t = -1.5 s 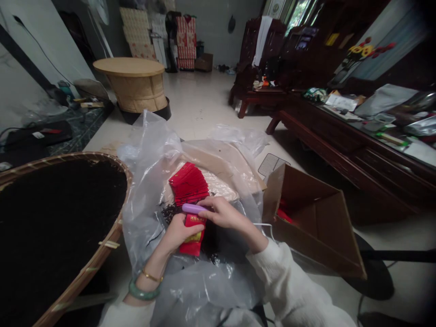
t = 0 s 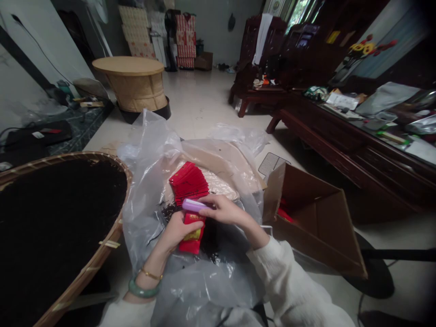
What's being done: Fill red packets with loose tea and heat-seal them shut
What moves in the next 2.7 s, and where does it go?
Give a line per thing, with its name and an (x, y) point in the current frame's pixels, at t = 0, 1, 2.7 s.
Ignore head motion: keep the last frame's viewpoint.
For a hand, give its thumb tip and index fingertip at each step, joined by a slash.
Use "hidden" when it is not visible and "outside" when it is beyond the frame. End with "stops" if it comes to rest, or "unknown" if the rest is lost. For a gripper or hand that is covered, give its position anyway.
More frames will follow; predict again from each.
purple handheld heat sealer: (198, 207) (214, 186) (216, 186)
left hand: (206, 224)/(201, 217) (193, 205)/(191, 207) (181, 173)/(181, 177)
right hand: (199, 211)/(192, 205) (211, 190)/(211, 184) (222, 186)/(213, 194)

